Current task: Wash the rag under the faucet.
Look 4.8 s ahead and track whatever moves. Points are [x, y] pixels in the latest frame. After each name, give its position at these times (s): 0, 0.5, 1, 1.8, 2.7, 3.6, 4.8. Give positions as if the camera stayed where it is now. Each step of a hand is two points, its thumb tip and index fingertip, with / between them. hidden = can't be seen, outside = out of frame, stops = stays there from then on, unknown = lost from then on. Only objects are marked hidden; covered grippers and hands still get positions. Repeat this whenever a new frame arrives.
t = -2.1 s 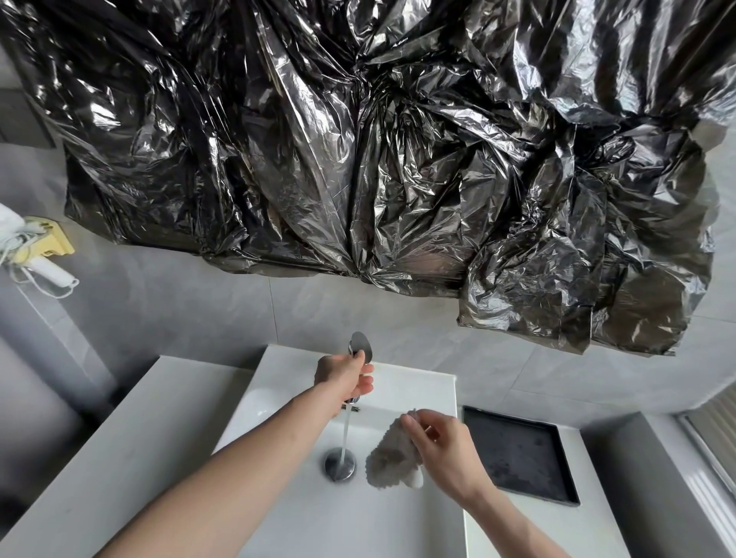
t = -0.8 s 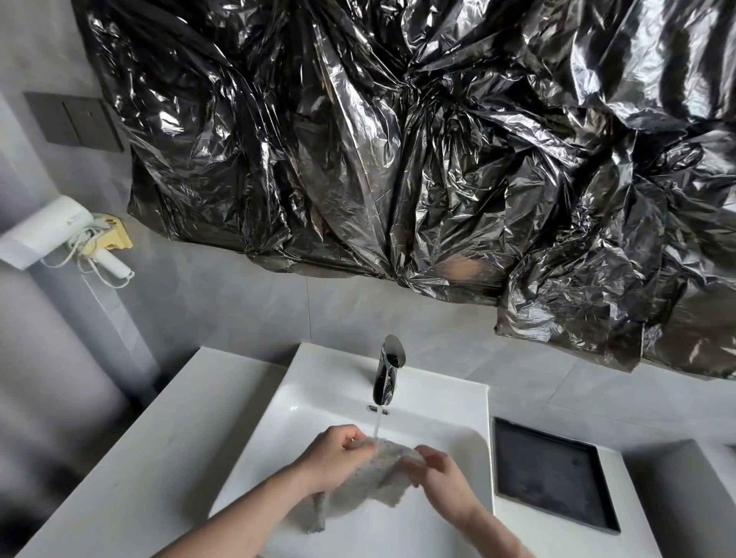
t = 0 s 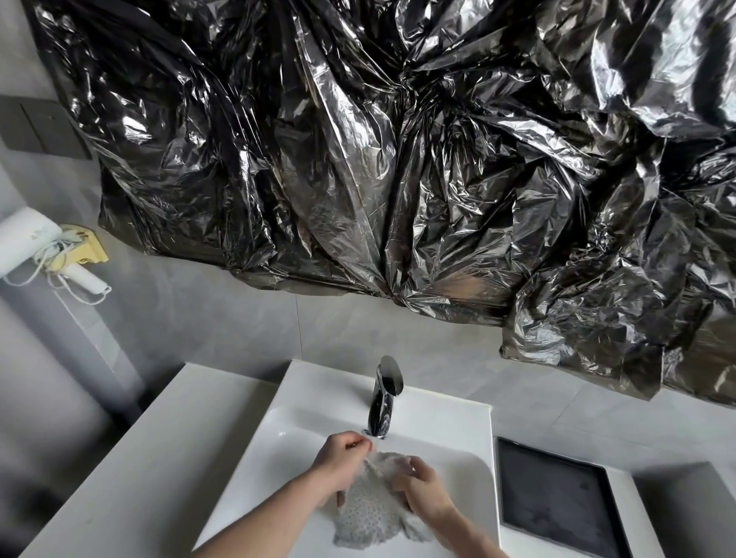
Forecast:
gray rag: [374, 503] [357, 486] [375, 482] [362, 464] [360, 471] [374, 458] [364, 467]
left hand: [369, 443]/[375, 453] [329, 468]/[326, 450] [370, 448]/[370, 457] [354, 455]/[355, 455] [350, 490]/[370, 443] [370, 468]/[372, 446] [341, 464]/[339, 454]
right hand: [394, 491]/[391, 474] [363, 447]/[362, 473] [384, 478]/[386, 454] [365, 468]/[369, 459] [358, 504]/[360, 485] [376, 477]/[386, 454] [378, 444]/[373, 461]

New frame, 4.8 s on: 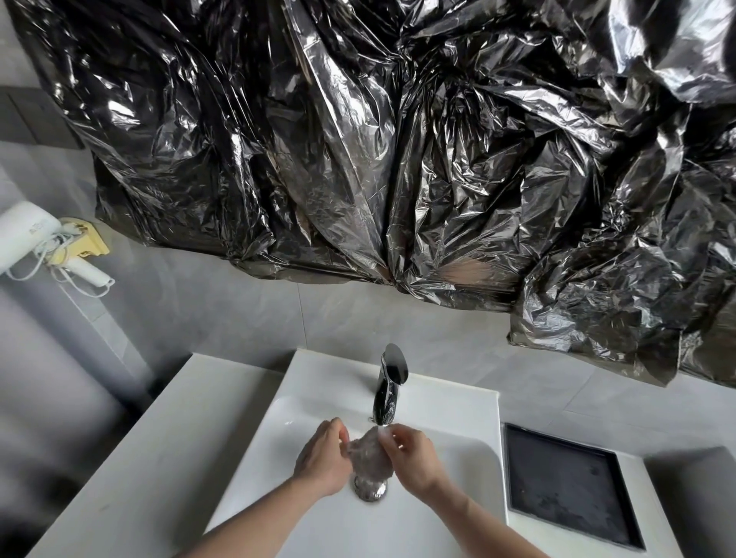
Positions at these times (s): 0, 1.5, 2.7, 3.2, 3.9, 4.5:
gray rag: [369, 456] [371, 437] [385, 453] [391, 462] hidden hidden
left hand: [346, 452]/[345, 442] [362, 434]/[364, 435] [352, 400]/[367, 374] [373, 416]/[407, 376] [387, 522]/[438, 471] [365, 463]/[374, 462]
right hand: [383, 432]/[379, 450] [373, 454]/[380, 436] [384, 443]/[385, 446] [384, 458]/[385, 454] [407, 537]/[415, 518] [414, 483]/[405, 491]

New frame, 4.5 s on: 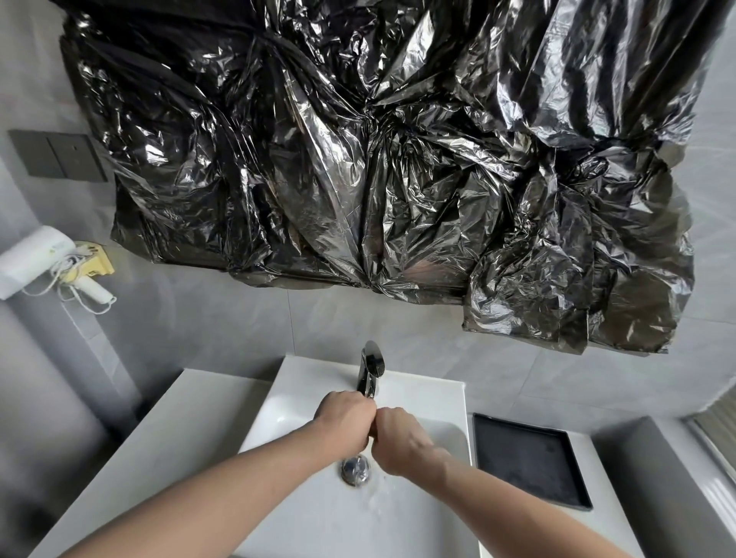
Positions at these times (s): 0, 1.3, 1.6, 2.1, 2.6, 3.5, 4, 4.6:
gray rag: hidden hidden [376, 435] [375, 430] hidden hidden hidden [359, 509]
left hand: [350, 425]/[358, 426] [353, 420]/[360, 416] [363, 430]/[365, 427] [365, 429]/[402, 393] [355, 427]/[361, 425] [382, 472]/[383, 468] [373, 440]/[374, 439] [312, 514]/[320, 526]
right hand: [391, 440]/[383, 444] [394, 439]/[388, 443] [394, 425]/[382, 425] [380, 438]/[397, 419] [398, 429]/[390, 436] [411, 449]/[407, 442] [381, 458]/[395, 446] [408, 482]/[399, 497]

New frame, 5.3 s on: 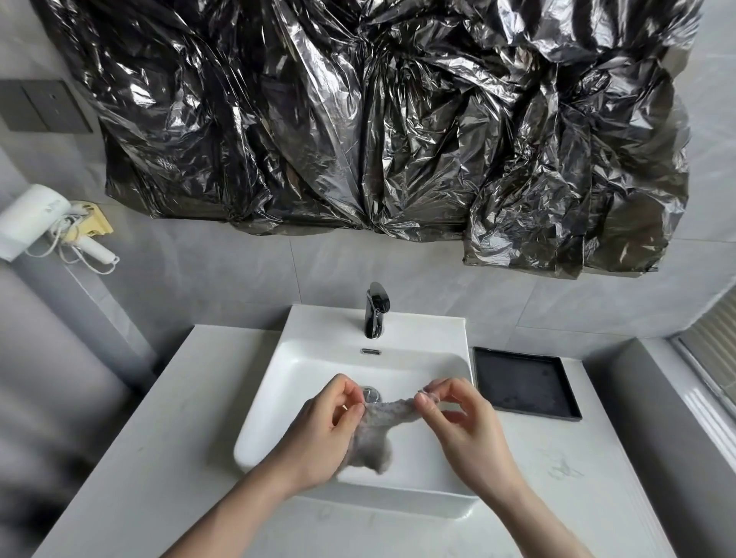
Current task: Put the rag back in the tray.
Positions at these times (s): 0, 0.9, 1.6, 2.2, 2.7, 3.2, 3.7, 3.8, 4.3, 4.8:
gray rag: [375, 430] [460, 490] [621, 476] [607, 534] [583, 530] [549, 510] [553, 516] [559, 510] [561, 411] [523, 372]
left hand: [361, 402]/[361, 406] [420, 457]/[416, 446] [570, 473]/[569, 471] [560, 500]/[565, 488] outside/[557, 545] [533, 534]/[530, 512] [539, 512]/[525, 482] [546, 498]/[536, 464] [539, 401]/[536, 406] [512, 380]/[499, 360]
right hand: [418, 395]/[428, 408] [521, 502]/[534, 511] [696, 505]/[698, 508] [663, 533]/[655, 528] [622, 534]/[630, 529] [560, 510]/[551, 489] [571, 526]/[576, 525] [573, 514]/[572, 509] [571, 410]/[563, 397] [546, 373]/[539, 361]

